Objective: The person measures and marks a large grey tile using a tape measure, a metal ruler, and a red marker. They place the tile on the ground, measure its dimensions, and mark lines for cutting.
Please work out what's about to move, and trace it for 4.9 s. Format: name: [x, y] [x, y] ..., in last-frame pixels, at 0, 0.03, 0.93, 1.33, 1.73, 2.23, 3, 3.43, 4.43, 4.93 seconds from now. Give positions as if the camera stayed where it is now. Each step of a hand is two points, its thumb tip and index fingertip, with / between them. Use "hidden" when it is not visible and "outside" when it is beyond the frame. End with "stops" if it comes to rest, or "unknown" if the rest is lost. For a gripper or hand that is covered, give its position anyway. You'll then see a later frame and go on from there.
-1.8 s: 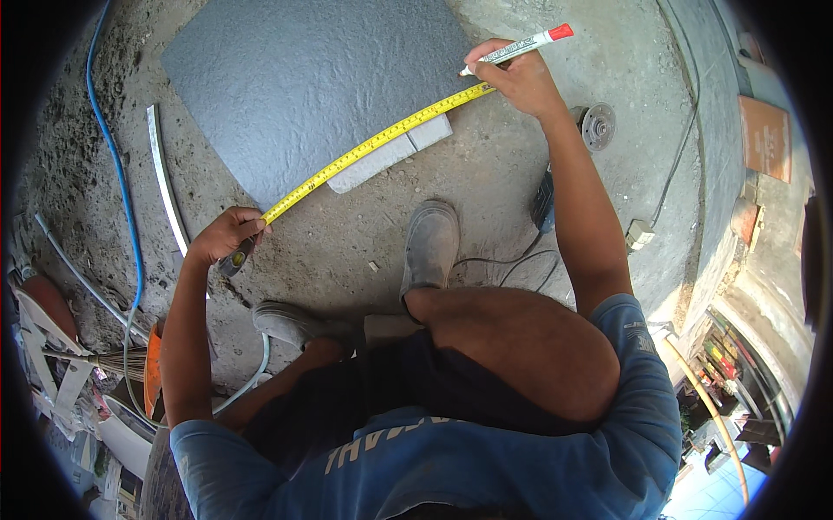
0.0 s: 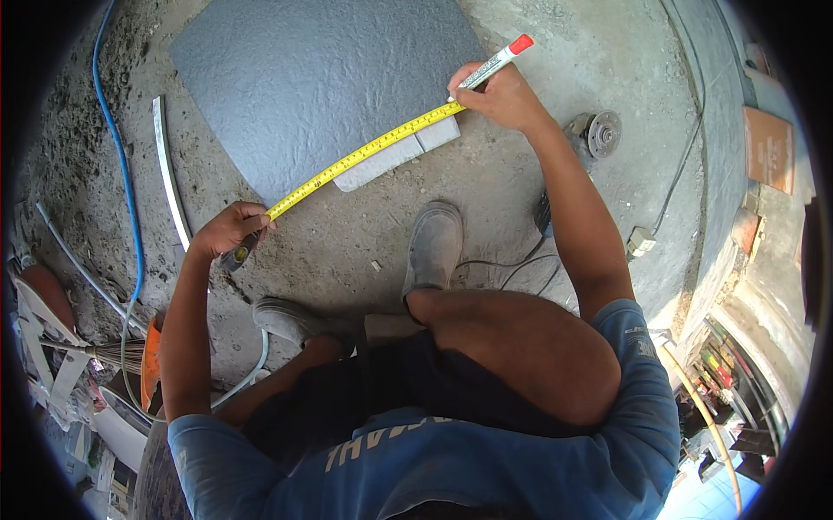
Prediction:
white marker with red label: [492, 66] [492, 67] [487, 66] [486, 67] [492, 66] [490, 41] [326, 123] stops
red marker cap: [521, 44] [521, 45] [517, 45] [514, 44] [523, 45] [552, 13] [333, 86] [333, 87] stops
right hand: [455, 95]/[454, 93] [455, 95]/[454, 93] [451, 92]/[452, 91] [455, 95]/[454, 94] [453, 90]/[452, 88] [437, 66]/[433, 60] [317, 170]/[321, 163] stops

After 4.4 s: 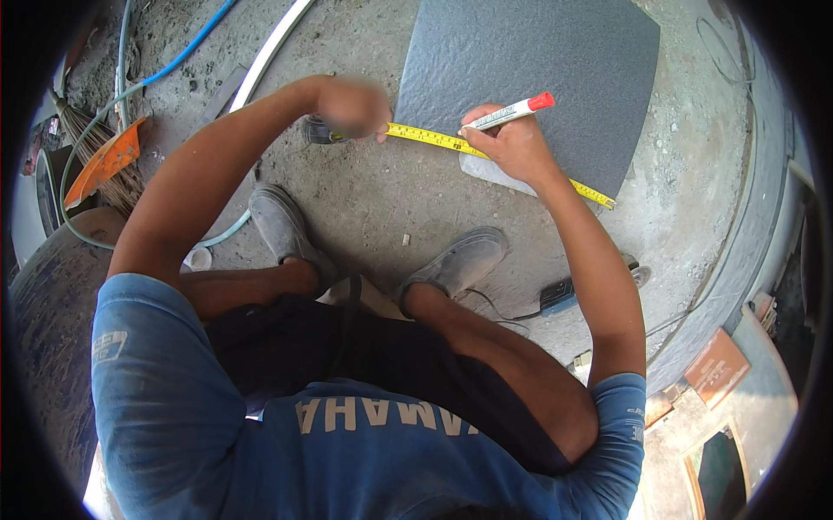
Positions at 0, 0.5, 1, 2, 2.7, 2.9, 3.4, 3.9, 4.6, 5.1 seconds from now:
black and yellow tape measure: [325, 131] [324, 132] [325, 131] [430, 162] [310, 1] [521, 197] [562, 196] [639, 301] [567, 199] [320, 87]
white marker with red label: [506, 116] [504, 118] [507, 116] [746, 353] [701, 285] [594, 230] [542, 225] [533, 216] [550, 228] [570, 216]
red marker cap: [541, 101] [540, 105] [543, 105] [723, 405] [680, 324] [573, 287] [512, 285] [513, 266] [519, 282] [544, 253]
left hand: [383, 135]/[376, 144] [383, 135]/[376, 144] [384, 135]/[375, 143] [482, 74]/[458, 65] unknown
right hand: [465, 134]/[469, 131] [464, 136]/[466, 133] [465, 132]/[467, 127] [760, 327]/[762, 304] [721, 242]/[720, 221] [567, 197]/[595, 163] [468, 238]/[553, 160] [480, 200]/[536, 161] [513, 214]/[568, 163] [566, 184]/[580, 165]

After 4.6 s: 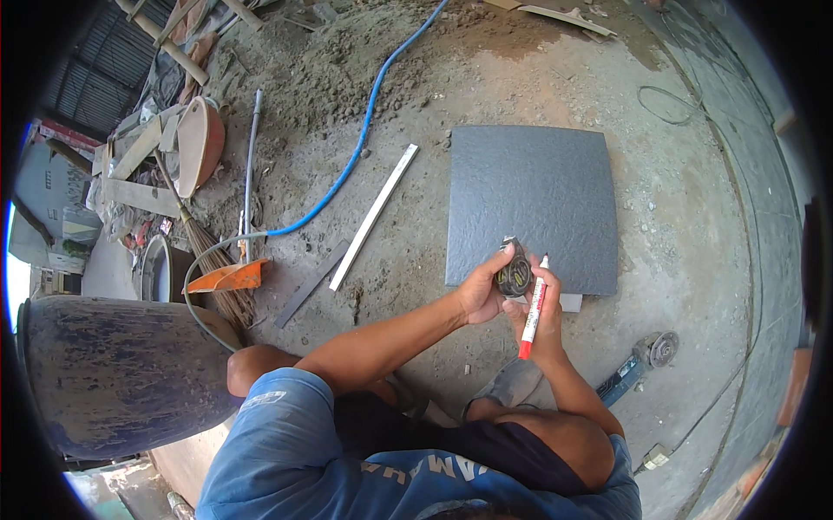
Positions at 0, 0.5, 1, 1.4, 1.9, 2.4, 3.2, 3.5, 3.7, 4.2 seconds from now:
black and yellow tape measure: [513, 274] [396, 257] [444, 286] [426, 312] [407, 338] stops
white marker with red label: [535, 308] [562, 305] [523, 299] [528, 288] [529, 287] [557, 286] [557, 320] [530, 325] stops
red marker cap: [525, 350] [552, 338] [498, 327] [495, 314] [496, 310] [501, 289] [511, 246] [512, 250] [511, 251] [518, 259]
left hand: [506, 245]/[530, 255] [415, 246]/[414, 244] [477, 279]/[484, 277] [422, 342]/[426, 318] [461, 335]/[444, 317] [527, 314]/[518, 322] [504, 231]/[519, 245] [503, 236]/[522, 250] [503, 236]/[524, 250] [511, 247]/[530, 260]
right hand: [505, 303]/[537, 267] [550, 284]/[557, 268] [523, 295]/[525, 275] [522, 290]/[537, 274] [528, 292]/[541, 277] [541, 274]/[558, 282] [531, 323]/[543, 285] [498, 333]/[513, 299] [497, 333]/[515, 298] [499, 324]/[517, 293]

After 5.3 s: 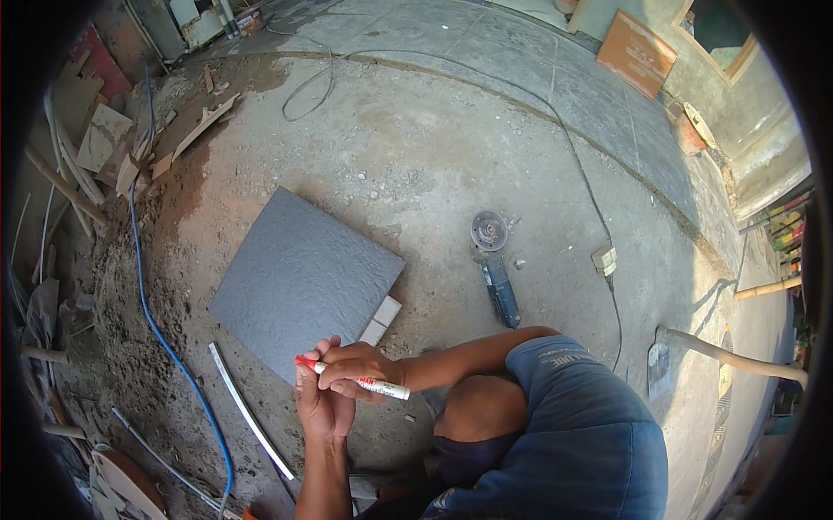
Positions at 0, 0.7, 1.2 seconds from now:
white marker with red label: [363, 381] [295, 369] [305, 385]
red marker cap: [305, 361] [252, 358] hidden
left hand: [296, 366]/[313, 355] [244, 361]/[255, 349] [222, 372]/[260, 395]
right hand: [329, 386]/[321, 384] [317, 396]/[307, 365] [318, 399]/[320, 382]

